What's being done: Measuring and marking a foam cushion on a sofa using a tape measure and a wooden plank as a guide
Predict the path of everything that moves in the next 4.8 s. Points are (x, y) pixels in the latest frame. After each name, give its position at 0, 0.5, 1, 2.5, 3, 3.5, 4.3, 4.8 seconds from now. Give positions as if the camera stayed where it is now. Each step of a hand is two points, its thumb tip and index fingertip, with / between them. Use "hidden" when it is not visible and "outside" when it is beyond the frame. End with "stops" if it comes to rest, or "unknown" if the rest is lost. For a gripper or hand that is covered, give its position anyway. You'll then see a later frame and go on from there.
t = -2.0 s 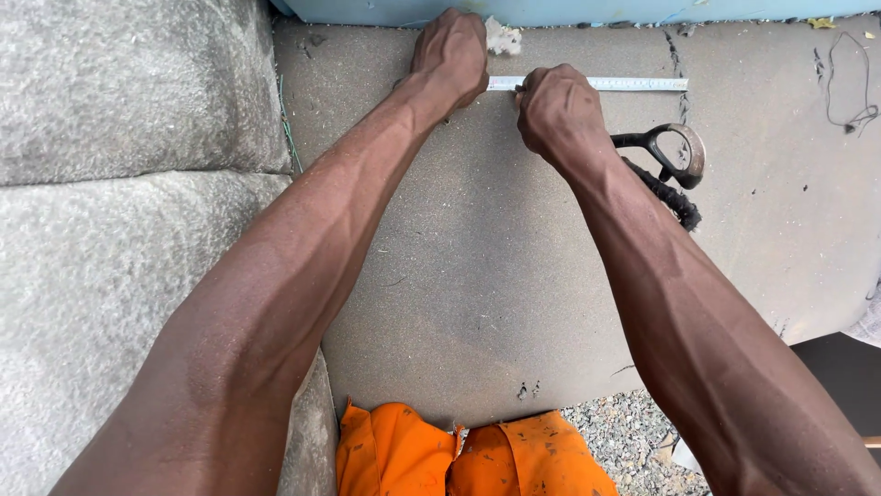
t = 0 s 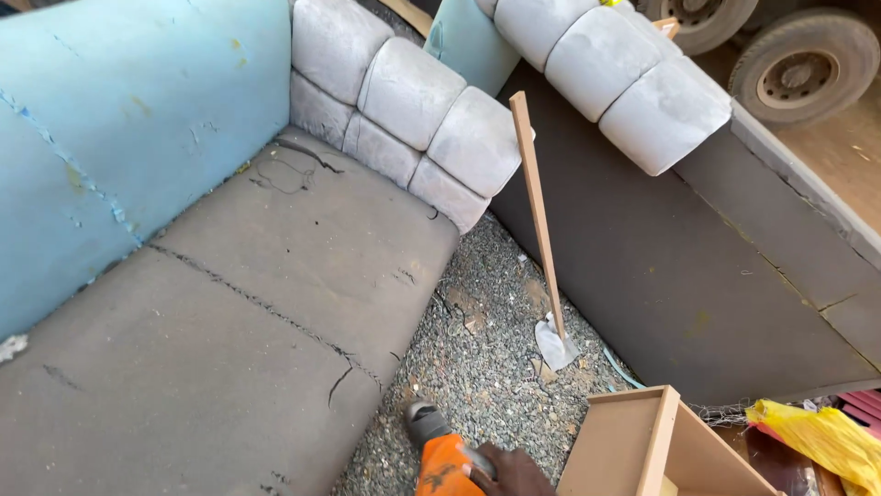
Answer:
long wooden plank: (538, 220) (529, 185) (524, 209) (244, 483) outside outside outside outside
large black-handled scissors: (478, 462) (507, 304) (525, 211) outside outside outside outside outside
right hand: (467, 468)/(476, 461) (537, 247)/(532, 257) (513, 212)/(527, 204) outside outside outside outside outside

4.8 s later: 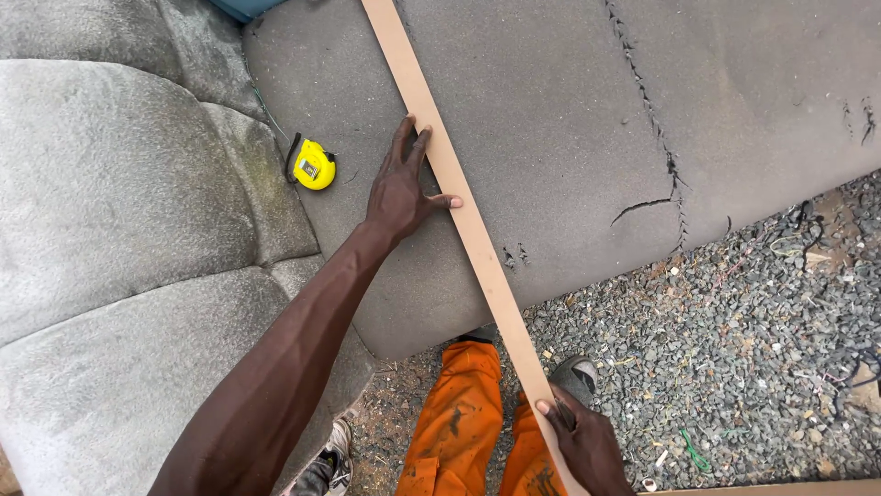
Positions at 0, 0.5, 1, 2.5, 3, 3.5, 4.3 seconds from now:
long wooden plank: (472, 234) (483, 248) (478, 233) (473, 227) (471, 190) (460, 158) (462, 172)
large black-handled scissors: (563, 412) (564, 396) (569, 398) (594, 388) (568, 354) outside (520, 28)
left hand: (465, 202)/(428, 126) (467, 205)/(431, 129) (471, 206)/(432, 128) (472, 213)/(438, 127) (490, 210)/(448, 128) (486, 212)/(451, 126) (478, 210)/(451, 131)
right hand: (546, 398)/(537, 384) (547, 385)/(545, 368) (556, 386)/(552, 369) (577, 379)/(589, 395) (559, 341)/(559, 366) outside (466, 57)/(472, 60)

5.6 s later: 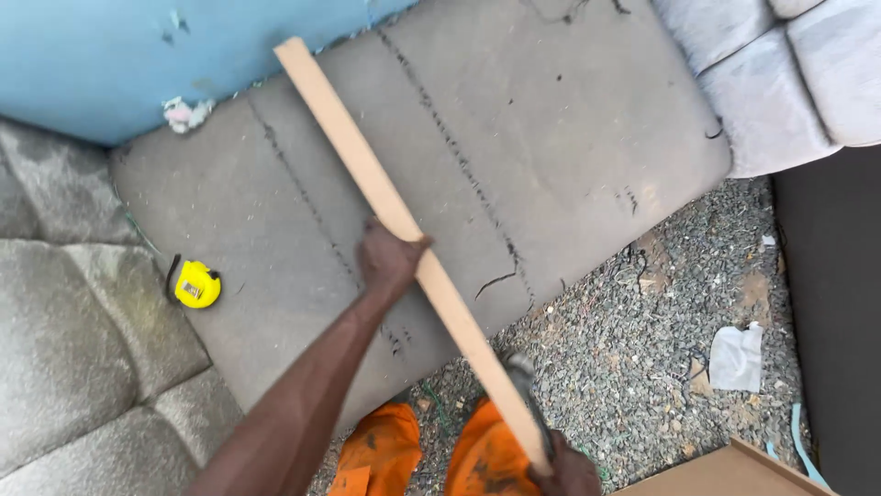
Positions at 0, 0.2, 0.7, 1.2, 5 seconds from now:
long wooden plank: (416, 255) (519, 219) (569, 175) (570, 165) (554, 126)
large black-handled scissors: (542, 434) (629, 404) (663, 331) (663, 322) hidden
left hand: (433, 238)/(391, 228) (538, 206)/(497, 194) (591, 142)/(548, 137) (598, 128)/(556, 122) (567, 144)/(521, 75)
right hand: (527, 465)/(548, 433) (593, 419)/(614, 398) (658, 351)/(667, 334) (659, 339)/(670, 321) unknown

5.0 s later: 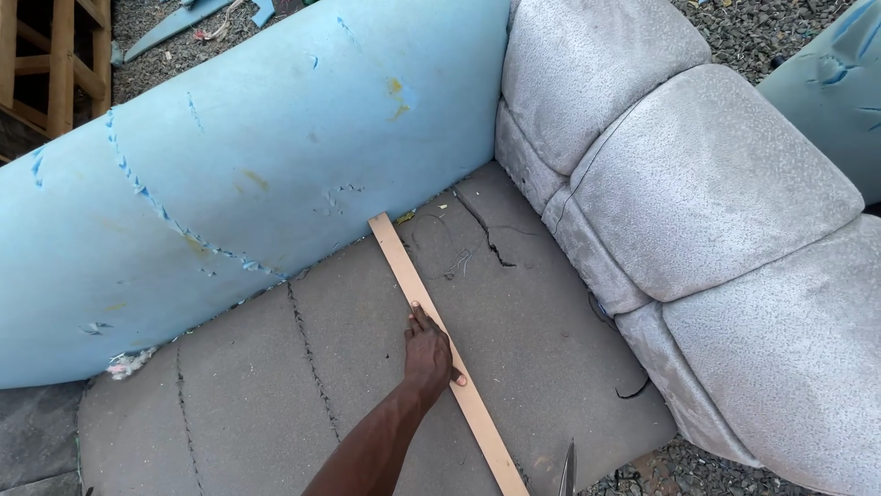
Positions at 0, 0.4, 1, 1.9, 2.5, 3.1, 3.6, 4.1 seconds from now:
long wooden plank: (454, 369) (465, 394) (476, 413) (474, 408) (472, 405) (469, 387) (469, 378) (469, 369)
large black-handled scissors: hidden outside outside outside outside outside (485, 288) (462, 194)
left hand: (468, 389)/(424, 317) (469, 390)/(423, 312) (466, 386)/(420, 313) (467, 385)/(419, 313) (478, 385)/(423, 313) (476, 385)/(429, 314) (476, 384)/(435, 317) (474, 370)/(436, 310)

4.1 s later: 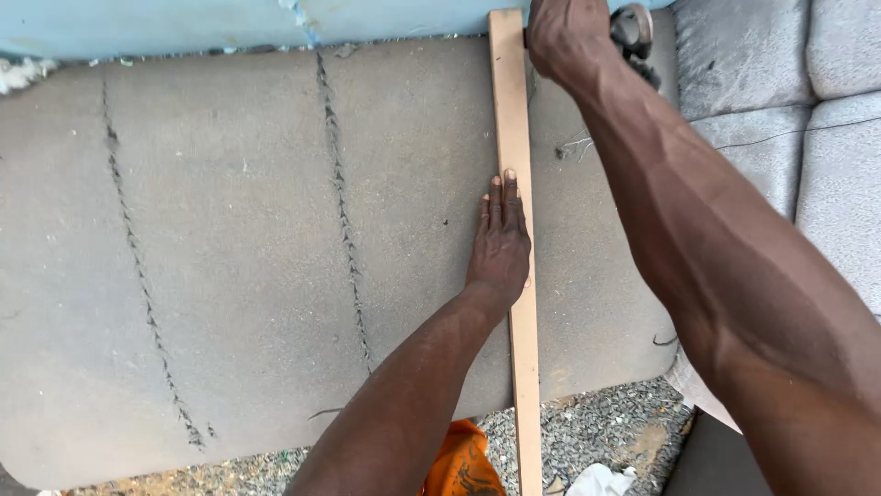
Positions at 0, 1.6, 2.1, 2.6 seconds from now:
long wooden plank: (523, 269) (515, 312) (355, 458) outside
large black-handled scissors: (622, 37) (531, 472) outside outside
left hand: (518, 267)/(518, 188) (518, 277)/(503, 184) (399, 494)/(395, 469) outside
right hand: (554, 12)/(553, 27) (514, 464)/(530, 439) unknown

